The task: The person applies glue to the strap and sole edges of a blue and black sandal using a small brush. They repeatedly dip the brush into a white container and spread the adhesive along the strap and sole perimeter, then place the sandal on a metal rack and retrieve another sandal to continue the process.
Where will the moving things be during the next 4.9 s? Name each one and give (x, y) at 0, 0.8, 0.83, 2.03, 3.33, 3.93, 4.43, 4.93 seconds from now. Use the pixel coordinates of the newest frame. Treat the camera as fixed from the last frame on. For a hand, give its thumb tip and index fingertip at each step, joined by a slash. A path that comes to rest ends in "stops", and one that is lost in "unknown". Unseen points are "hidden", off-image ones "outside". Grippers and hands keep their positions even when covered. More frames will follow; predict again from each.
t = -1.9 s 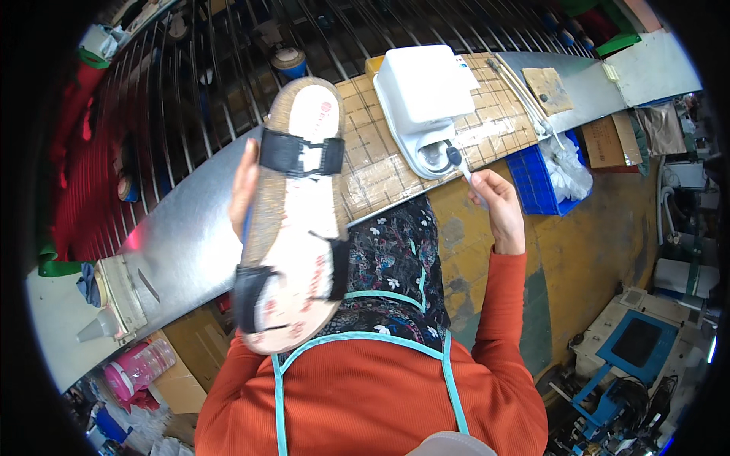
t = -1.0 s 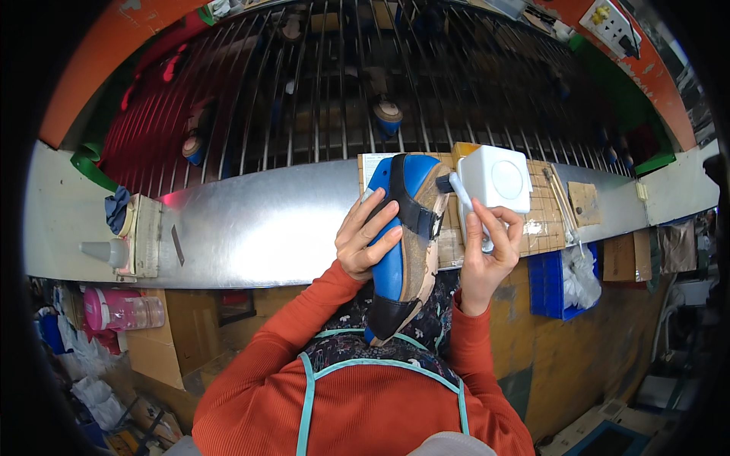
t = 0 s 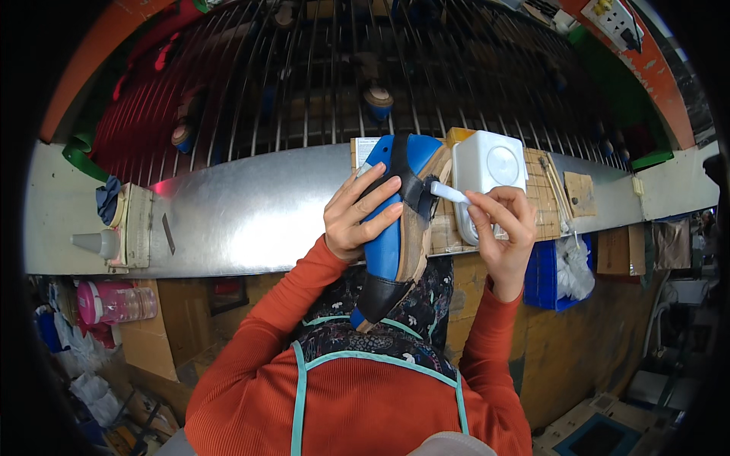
blue and black sandal on a last: (403, 226) (400, 222) (400, 222) (391, 212) (385, 209) (379, 199) (373, 193) (370, 188)
small white glue brush: (459, 197) (451, 212) (454, 215) (434, 216) (433, 223) (429, 233) (425, 241) (422, 226)
left hand: (400, 218)/(401, 205) (401, 211)/(404, 197) (401, 210)/(405, 196) (389, 200)/(391, 199) (382, 197)/(383, 195) (377, 181)/(375, 176) (376, 174)/(367, 166) (379, 178)/(349, 155)
right hand: (468, 209)/(470, 193) (471, 217)/(464, 202) (470, 218)/(463, 203) (441, 236)/(448, 218) (446, 231)/(445, 217) (437, 242)/(440, 227) (433, 250)/(437, 235) (433, 232)/(429, 218)

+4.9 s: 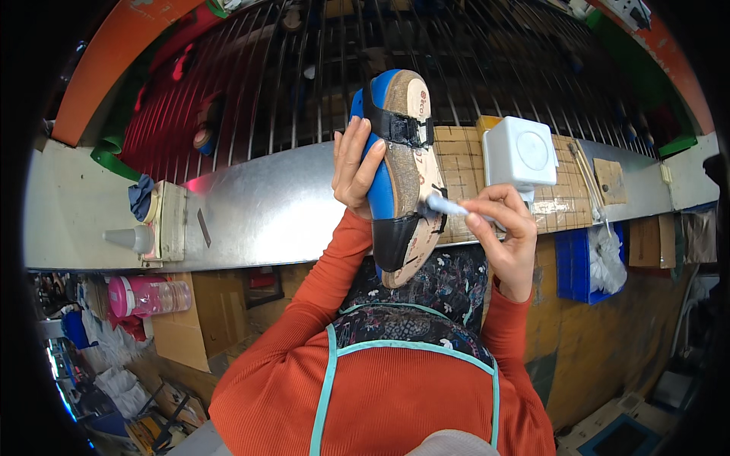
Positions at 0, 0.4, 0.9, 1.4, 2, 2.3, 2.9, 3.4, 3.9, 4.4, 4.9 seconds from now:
blue and black sandal on a last: (405, 173) (399, 164) (396, 164) (398, 166) (402, 166) (403, 162) (406, 159) (400, 156) (394, 155) (399, 152) (400, 149)
small white glue brush: (456, 210) (458, 216) (456, 199) (455, 206) (449, 216) (448, 221) (464, 182) (453, 223) (456, 207) (463, 215) (465, 212)
left hand: (413, 164)/(383, 141) (407, 152)/(376, 131) (396, 154)/(391, 138) (396, 151)/(392, 136) (397, 152)/(388, 129) (398, 150)/(385, 120) (405, 148)/(388, 113) (385, 151)/(378, 116) (380, 147)/(378, 116) (377, 145)/(381, 112) (376, 144)/(379, 110)
right hand: (467, 215)/(463, 202) (464, 229)/(463, 215) (463, 215)/(466, 199) (463, 213)/(463, 199) (450, 225)/(455, 210) (448, 229)/(452, 216) (465, 201)/(468, 187) (458, 239)/(458, 223) (460, 225)/(466, 209) (468, 230)/(473, 213) (467, 222)/(471, 207)

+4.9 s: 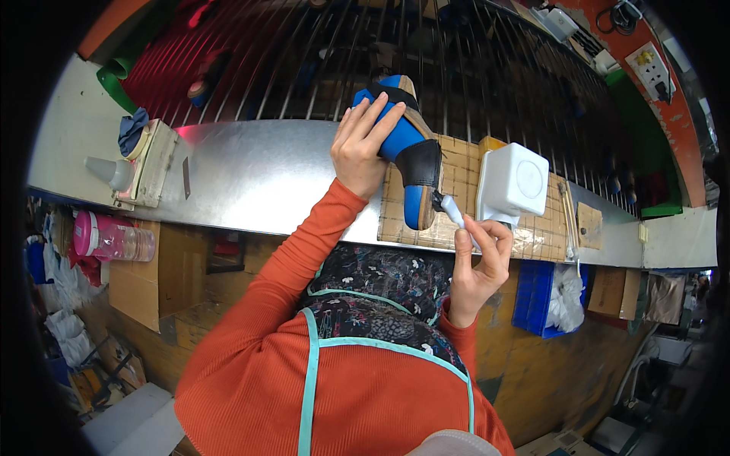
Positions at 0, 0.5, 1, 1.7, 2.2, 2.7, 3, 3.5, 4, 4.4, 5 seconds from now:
blue and black sandal on a last: (408, 146) (429, 149) (441, 162) (442, 163) (444, 172) (437, 196) (434, 208) (430, 236) (429, 238) (428, 235) (420, 236)
small white glue brush: (459, 219) (472, 211) (486, 194) (490, 187) (490, 184) (477, 194) (474, 204) (470, 215) (469, 206) (465, 187) (459, 194)
left hand: (385, 135)/(400, 103) (414, 147)/(420, 112) (425, 166)/(434, 137) (418, 174)/(433, 142) (410, 216)/(432, 170) (407, 247)/(432, 213) (406, 265)/(433, 231) (402, 283)/(433, 256) (402, 285)/(431, 255) (400, 283)/(425, 253) (402, 283)/(442, 237)
right hand: (458, 229)/(466, 215) (469, 223)/(479, 210) (481, 204)/(489, 191) (485, 196)/(493, 183) (489, 189)/(495, 175) (477, 200)/(481, 188) (474, 209)/(478, 197) (472, 219)/(476, 206) (478, 211)/(475, 197) (474, 196)/(473, 183) (468, 202)/(471, 190)

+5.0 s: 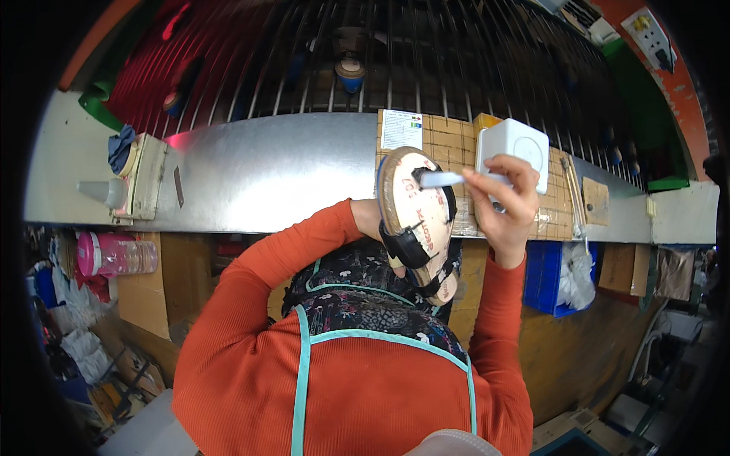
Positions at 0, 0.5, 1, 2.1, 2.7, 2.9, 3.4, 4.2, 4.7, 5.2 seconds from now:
blue and black sandal on a last: (417, 223) (405, 165) (398, 168) (395, 169) (401, 175) (407, 179) (391, 177) (338, 166) (354, 164) (428, 201)
small white glue brush: (454, 178) (480, 221) (444, 182) (441, 178) (459, 183) (461, 181) (527, 220) (514, 231) (508, 237) (512, 206)
left hand: (401, 275)/(441, 223) (429, 163)/(407, 117) (404, 163)/(400, 144) (392, 164)/(398, 158) (404, 169)/(407, 154) (407, 171)/(414, 158) (399, 162)/(396, 139) (302, 139)/(382, 129) (298, 130)/(378, 132) (406, 158)/(438, 175)
right hand: (465, 185)/(465, 173) (482, 230)/(490, 221) (453, 201)/(462, 187) (447, 198)/(458, 183) (467, 195)/(477, 179) (469, 192)/(478, 177) (525, 231)/(526, 225) (519, 238)/(520, 237) (518, 240)/(514, 246) (517, 223)/(527, 215)

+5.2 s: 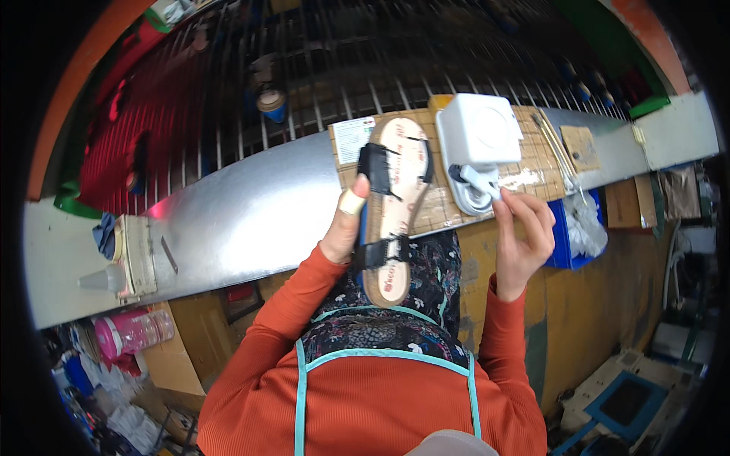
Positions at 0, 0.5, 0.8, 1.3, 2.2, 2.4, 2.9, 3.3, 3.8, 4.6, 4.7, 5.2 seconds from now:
blue and black sandal on a last: (394, 207) (372, 214) (367, 214) (363, 212) (371, 208) (367, 207) (357, 202) (352, 198) (346, 190) (355, 185) (347, 184) (326, 182)
small white glue brush: (485, 186) (404, 183) (398, 166) (402, 180) (402, 191) (400, 186) (393, 188) (395, 201) (393, 213) (411, 172) (401, 187) (385, 227)
left hand: (356, 174)/(399, 176) (354, 208)/(376, 196) (345, 211)/(369, 197) (333, 189)/(373, 198) (331, 169)/(368, 175) (333, 173)/(367, 185) (326, 169)/(359, 180) (321, 163)/(357, 176) (313, 153)/(351, 163) (310, 143)/(356, 142) (300, 144)/(346, 137) (288, 148)/(323, 151)
right hand: (495, 203)/(503, 191) (420, 202)/(425, 184) (416, 186)/(418, 169) (417, 189)/(417, 174) (416, 207)/(420, 191) (416, 204)/(419, 189) (408, 200)/(412, 185) (411, 210)/(411, 196) (408, 221)/(409, 207) (424, 192)/(428, 177) (417, 201)/(419, 187) (405, 239)/(404, 224)

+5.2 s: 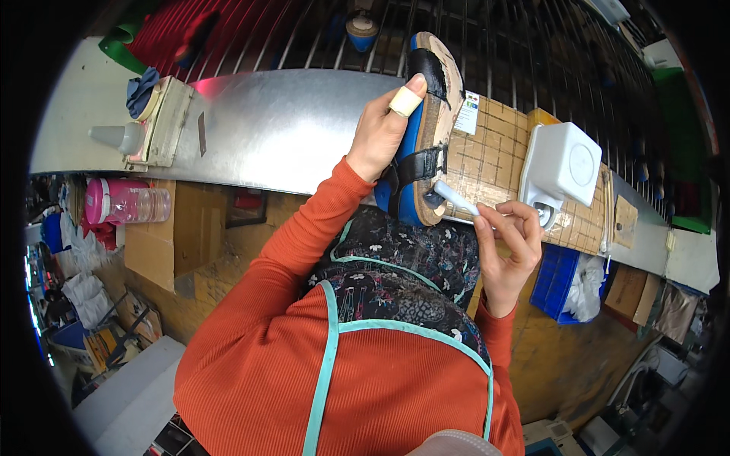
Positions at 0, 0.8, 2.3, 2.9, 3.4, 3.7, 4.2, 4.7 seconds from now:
blue and black sandal on a last: (427, 131) (428, 138) (416, 196) (435, 147) (432, 148) (427, 145) (431, 158) (420, 251)
small white glue brush: (461, 202) (461, 200) (468, 188) (486, 171) (468, 175) (455, 195) (514, 213) (452, 215)
left hand: (415, 79)/(431, 101) (425, 76)/(444, 105) (431, 139)/(472, 180) (421, 88)/(453, 117) (431, 106)/(442, 132) (425, 98)/(442, 122) (436, 97)/(475, 138) (418, 197)/(460, 222)
right hand: (473, 221)/(481, 207) (477, 211)/(482, 198) (488, 193)/(492, 174) (487, 195)/(497, 184) (474, 195)/(483, 184) (464, 207)/(472, 195) (516, 221)/(520, 204) (475, 213)/(472, 199)

